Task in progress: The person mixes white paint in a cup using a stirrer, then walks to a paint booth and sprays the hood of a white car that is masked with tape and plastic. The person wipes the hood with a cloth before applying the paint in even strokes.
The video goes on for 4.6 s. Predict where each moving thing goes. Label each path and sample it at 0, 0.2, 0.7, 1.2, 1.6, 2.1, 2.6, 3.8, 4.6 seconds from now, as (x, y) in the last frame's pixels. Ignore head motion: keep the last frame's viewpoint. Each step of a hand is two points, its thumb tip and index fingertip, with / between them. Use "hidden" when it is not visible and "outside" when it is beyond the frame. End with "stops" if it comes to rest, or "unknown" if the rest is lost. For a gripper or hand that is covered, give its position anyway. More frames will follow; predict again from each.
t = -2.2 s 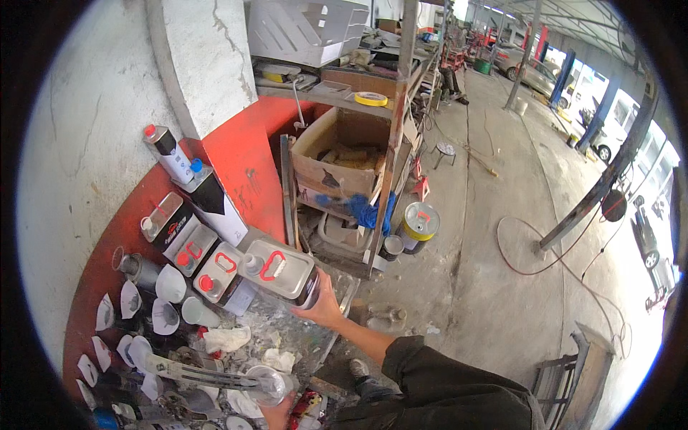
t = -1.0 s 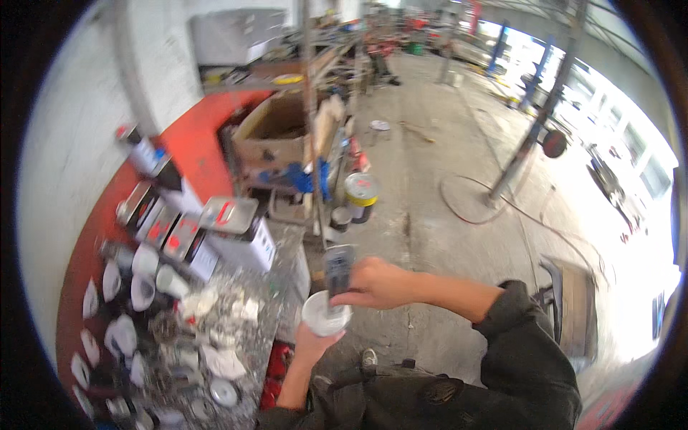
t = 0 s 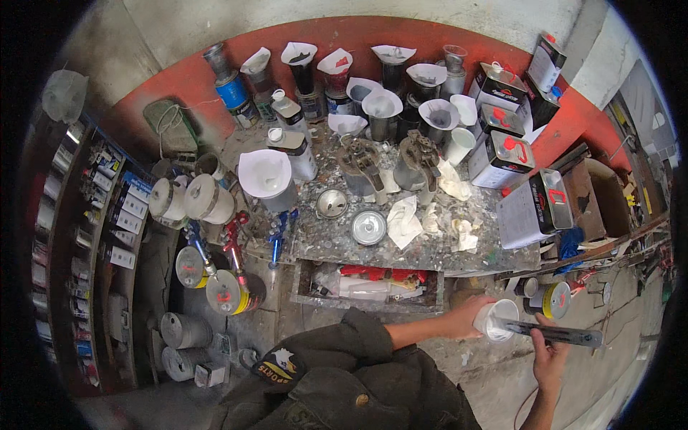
long metal stirring stick: (548, 332) (543, 334) (538, 342) (538, 345) (542, 338) (541, 337) (545, 333) (535, 355) (546, 352)
right hand: (534, 334)/(540, 319) (525, 336)/(532, 320) (516, 337)/(524, 319) (525, 337)/(534, 321) (523, 333)/(529, 318) (526, 333)/(530, 316) (534, 327)/(537, 320) (518, 344)/(525, 329) (530, 342)/(535, 322)

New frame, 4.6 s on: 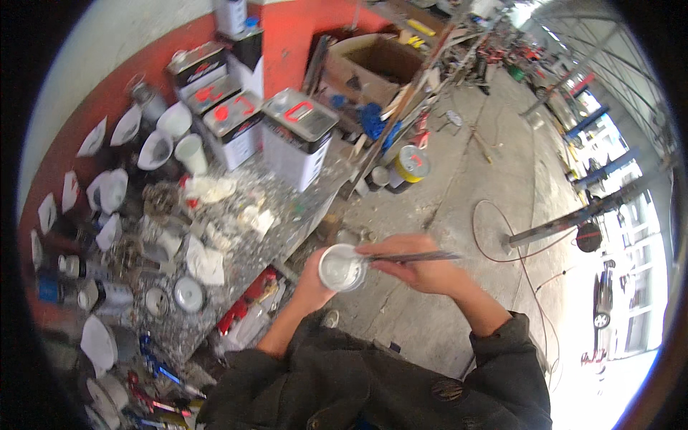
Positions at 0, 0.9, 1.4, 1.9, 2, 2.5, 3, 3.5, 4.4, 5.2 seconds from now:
clear plastic mixing cup: (342, 268) (326, 263) (348, 259) (341, 263) (335, 261) (337, 256) (339, 250) (341, 270) (173, 357) (112, 376)
long metal stirring stick: (406, 257) (387, 250) (413, 253) (397, 255) (396, 249) (413, 248) (428, 254) (434, 281) (124, 330) (54, 277)
left hand: (348, 282)/(336, 251) (340, 280)/(334, 244) (355, 284)/(352, 247) (347, 285)/(348, 252) (337, 283)/(341, 251) (346, 275)/(346, 237) (348, 273)/(341, 240) (345, 283)/(331, 251) (191, 363)/(155, 361) (125, 372)/(109, 383)
right hand: (379, 265)/(362, 247) (375, 276)/(371, 259) (395, 271)/(393, 259) (388, 278)/(386, 269) (386, 277)/(391, 268) (400, 267)/(404, 274) (409, 265)/(411, 251) (399, 287)/(388, 269) (137, 358)/(121, 349) (37, 250)/(38, 236)

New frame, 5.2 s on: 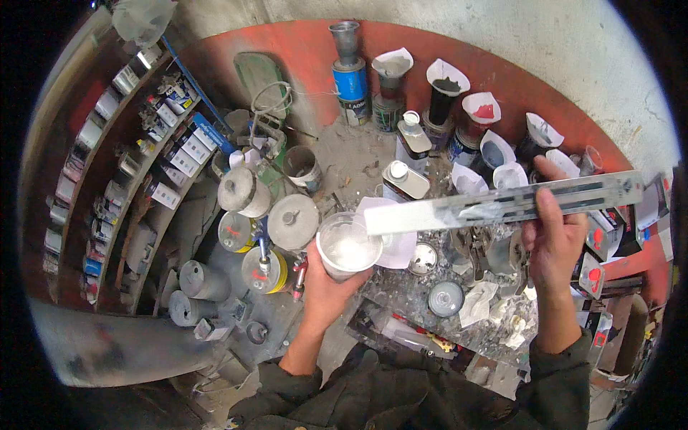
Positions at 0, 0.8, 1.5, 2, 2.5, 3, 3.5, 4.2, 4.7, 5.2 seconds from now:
large rectangular metal can with red handle: (589, 333) (589, 333) (589, 333) (589, 333) (589, 333) (584, 332) (596, 365) (601, 365) (606, 362) (609, 361)
clear plastic mixing cup: (348, 245) (329, 263) (386, 305) (468, 323) (485, 329) (487, 309) (514, 308) (536, 326) stops
long metal stirring stick: (503, 204) (500, 202) (516, 258) (547, 358) (518, 268) (507, 245) (533, 243) (563, 271) stops
left hand: (370, 272)/(332, 235) (354, 287)/(322, 252) (391, 330)/(372, 284) (468, 343)/(469, 298) (481, 357)/(488, 335) (482, 337)/(489, 303) (508, 334)/(514, 305) (526, 345)/(535, 310) stops
right hand: (543, 186)/(535, 162) (527, 192)/(523, 170) (568, 231)/(555, 206) (512, 354)/(516, 331) (572, 356)/(599, 355) (564, 341)/(587, 355) (569, 382)/(610, 364) (574, 393)/(611, 366) stops

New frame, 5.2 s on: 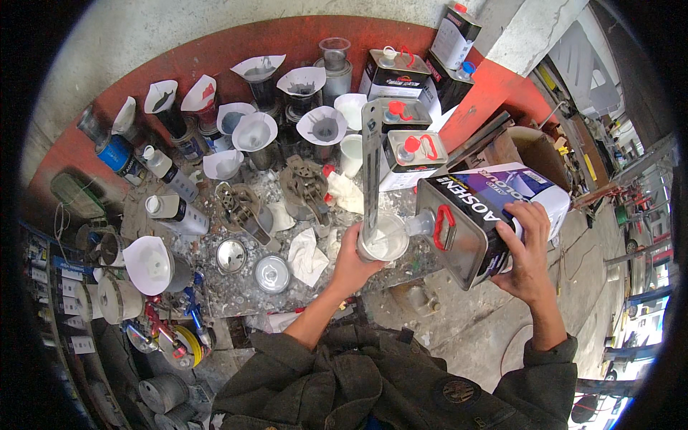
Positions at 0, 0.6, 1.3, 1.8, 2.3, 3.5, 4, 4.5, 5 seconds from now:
large rectangular metal can with red handle: (487, 221) (493, 225) (466, 210) (447, 207) stops
clear plastic mixing cup: (383, 238) (384, 239) (337, 271) (324, 297) (364, 306) (336, 293) (331, 296) (317, 292) (299, 287)
long metal stirring stick: (372, 170) (373, 171) (296, 204) (279, 233) (372, 251) (391, 265) (360, 295) (360, 292) (348, 270)
left hand: (386, 261)/(367, 222) (389, 264)/(370, 224) (357, 294)/(331, 255) (340, 314)/(313, 277) (357, 322)/(349, 283) (346, 312)/(317, 277) (335, 310)/(314, 279) (329, 307)/(300, 278) (312, 300)/(273, 273)
right hand: (494, 270)/(498, 222) (497, 273)/(503, 225) (468, 226)/(507, 209) (481, 229)/(516, 220) (364, 288)/(369, 276) (369, 276)/(366, 261) (343, 301)/(323, 294) (334, 300)/(321, 288) (318, 280)/(315, 262)

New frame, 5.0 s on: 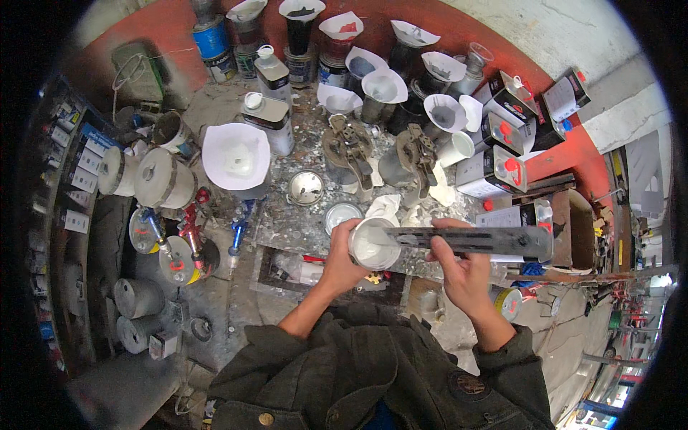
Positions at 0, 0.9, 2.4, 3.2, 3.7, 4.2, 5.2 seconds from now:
clear plastic mixing cup: (374, 244) (184, 185) (188, 168) (193, 166) (193, 168) (203, 163) (208, 140)
long metal stirring stick: (468, 241) (274, 88) (326, 59) (327, 49) (337, 41) (376, 32) (396, 87)
left hand: (380, 261)/(356, 220) (248, 229)/(208, 200) (213, 216)/(172, 191) (204, 218)/(172, 180) (194, 222)/(170, 177) (187, 213)/(179, 153) (177, 163)/(191, 114)
right hand: (436, 240)/(437, 223) (314, 101)/(302, 89) (355, 83)/(347, 64) (345, 88)/(337, 68) (343, 96)/(334, 77) (345, 103)/(335, 87) (338, 122)/(332, 99)

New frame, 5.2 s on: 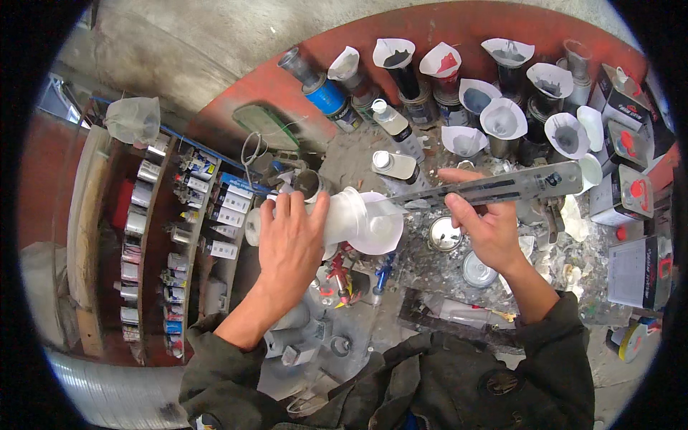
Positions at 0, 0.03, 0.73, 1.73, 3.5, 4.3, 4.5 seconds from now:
clear plastic mixing cup: (340, 217) (338, 216) (432, 305) (611, 246) stops
long metal stirring stick: (478, 191) (477, 191) (519, 224) (636, 210) (644, 195) stops
white paper cone strainer: (376, 225) (376, 225) (376, 225) (376, 225) (375, 199) (588, 233) (635, 239)
left hand: (315, 236)/(319, 199) (317, 239)/(316, 200) (444, 332)/(440, 298) (603, 266)/(600, 229) (366, 310)/(359, 316) (393, 305)/(394, 300) (398, 306)/(401, 301)
right hand: (450, 199)/(442, 174) (451, 199)/(443, 173) (570, 226)/(563, 203) (646, 197)/(646, 201) (409, 238)/(404, 230) (584, 282)/(586, 276) (624, 275)/(632, 266)

